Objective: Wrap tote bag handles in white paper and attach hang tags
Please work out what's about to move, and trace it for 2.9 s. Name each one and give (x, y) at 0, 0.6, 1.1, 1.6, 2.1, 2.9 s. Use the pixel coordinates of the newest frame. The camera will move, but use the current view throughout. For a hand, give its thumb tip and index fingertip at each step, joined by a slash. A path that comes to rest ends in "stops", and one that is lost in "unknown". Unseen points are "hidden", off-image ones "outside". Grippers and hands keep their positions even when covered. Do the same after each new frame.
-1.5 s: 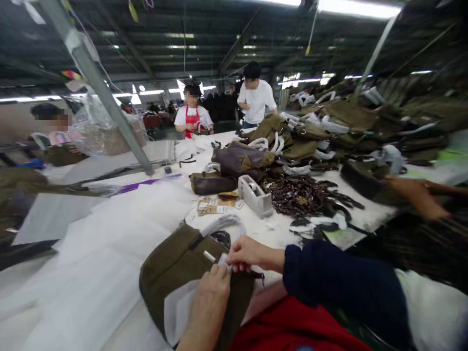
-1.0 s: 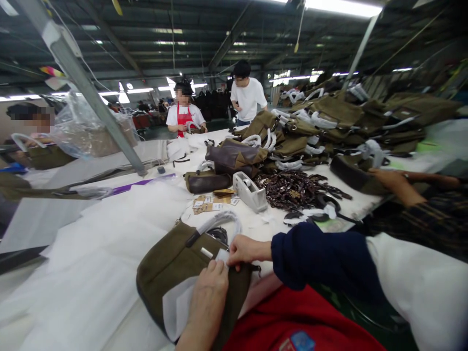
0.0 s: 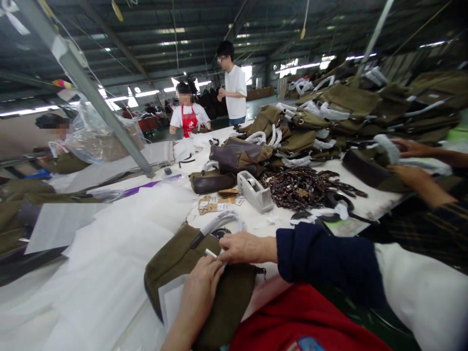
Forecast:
olive green tote bag: (196, 281) (194, 269) (196, 270) (197, 281) (195, 285) (192, 291)
white wrapping paper sheet: (179, 295) (177, 286) (208, 276) (203, 291) (199, 300) (200, 311)
left hand: (221, 268)/(227, 271) (216, 267)/(224, 269) (204, 269)/(206, 266) (192, 290)/(193, 288) (178, 313)/(183, 310) outside/(195, 337)
right hand: (227, 266)/(222, 261) (221, 261)/(221, 260) (225, 273)/(215, 263) (214, 286)/(209, 270) (213, 282)/(211, 275) (212, 289)/(215, 290)

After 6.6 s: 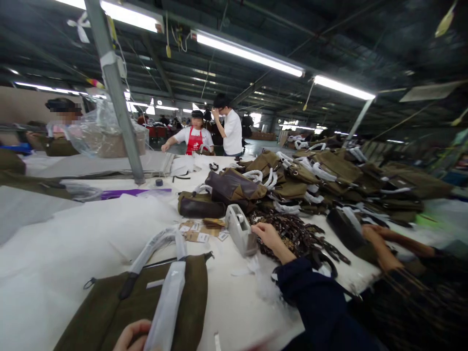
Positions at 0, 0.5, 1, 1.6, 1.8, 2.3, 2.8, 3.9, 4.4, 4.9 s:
olive green tote bag: hidden hidden (133, 319) (132, 324) (132, 324) (132, 324) (132, 324) (157, 330) (177, 318) (195, 306)
white wrapping paper sheet: hidden hidden (159, 324) (153, 329) (153, 330) (147, 327) (153, 326) (220, 286) stops
right hand: (252, 226)/(254, 233) (253, 229)/(256, 234) (249, 244)/(255, 249) (159, 343)/(173, 339) (161, 343)/(174, 342) (169, 328)/(162, 324) (156, 344)/(157, 340) (210, 272)/(209, 277) (198, 228)/(197, 229) (162, 244)/(160, 245)

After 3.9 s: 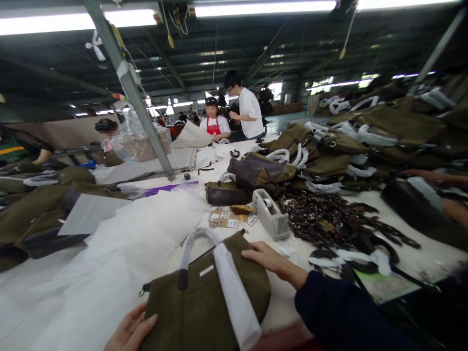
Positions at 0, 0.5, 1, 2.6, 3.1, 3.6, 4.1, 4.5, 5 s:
olive green tote bag: (205, 300) (221, 294) (236, 289) stops
brown hang tag with barcode: hidden hidden hidden hidden hidden hidden (201, 216) (205, 228) (207, 237)
right hand: (243, 255)/(243, 260) (227, 215)/(226, 216) (199, 231)/(197, 232) unknown

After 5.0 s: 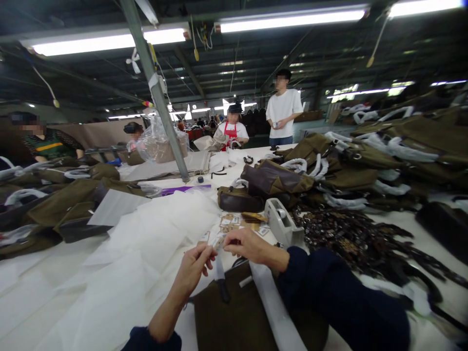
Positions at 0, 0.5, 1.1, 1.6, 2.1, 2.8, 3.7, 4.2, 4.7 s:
olive green tote bag: (249, 310) (251, 314) (251, 314) (253, 316) (233, 322) stops
brown hang tag with barcode: (218, 244) hidden hidden hidden hidden hidden (221, 308) (222, 300) (221, 306)
left hand: (213, 248)/(215, 256) (217, 261)/(216, 265) (216, 262)/(215, 252) (223, 260)/(225, 250) (220, 257)/(222, 264) (205, 271)/(207, 277) (213, 274)/(213, 280) (215, 275)/(215, 282) (218, 279)/(211, 275)
right hand: (226, 249)/(226, 252) (239, 243)/(239, 247) (236, 248)/(234, 251) (227, 257)/(227, 258) (224, 261)/(223, 262) (213, 280)/(220, 280) (218, 293)/(224, 294) (212, 274)/(212, 273) (210, 272)/(215, 273)

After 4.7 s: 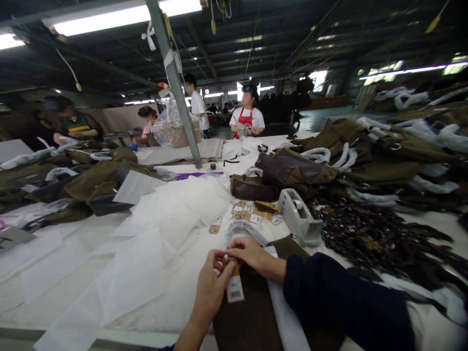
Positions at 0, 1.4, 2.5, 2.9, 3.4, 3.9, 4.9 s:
left hand: (232, 260)/(225, 255) (229, 259)/(227, 262) (231, 269)/(230, 270) (231, 265)/(229, 267) (231, 258)/(228, 263) (232, 257)/(229, 261) (230, 261)/(230, 263)
right hand: (225, 252)/(229, 254) (228, 256)/(231, 257) (235, 266)/(236, 269) (236, 264)/(235, 267) (236, 263)/(235, 264) stops

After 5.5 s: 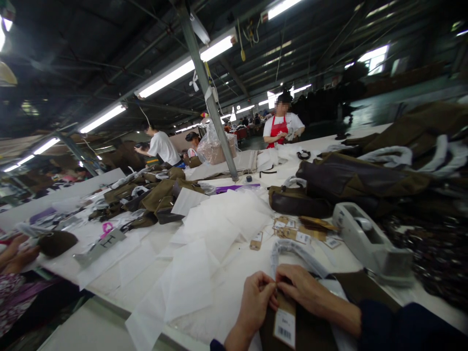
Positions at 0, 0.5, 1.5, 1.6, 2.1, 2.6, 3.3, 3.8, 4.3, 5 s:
olive green tote bag: (314, 329) (314, 329) (314, 329) (314, 329) (314, 329) (314, 329) (314, 329) outside outside outside
brown hang tag with barcode: (284, 323) (286, 321) (286, 322) (286, 322) (286, 323) (287, 323) (294, 323) (298, 322) stops
left hand: (276, 284)/(275, 287) (276, 286)/(275, 287) (276, 287)/(276, 287) (277, 288)/(277, 288) (277, 287)/(277, 288) (277, 287)/(276, 288) (266, 274)/(265, 272) (285, 301)/(284, 309) (282, 293)/(279, 296) (285, 278)/(287, 272)
right hand: (280, 285)/(280, 289) (281, 284)/(281, 287) (282, 285)/(281, 288) (282, 285)/(281, 288) (282, 286)/(282, 289) (282, 286)/(283, 289) (281, 285)/(276, 280) (315, 271)/(312, 269) (320, 272)/(322, 268) (324, 258)/(335, 264)

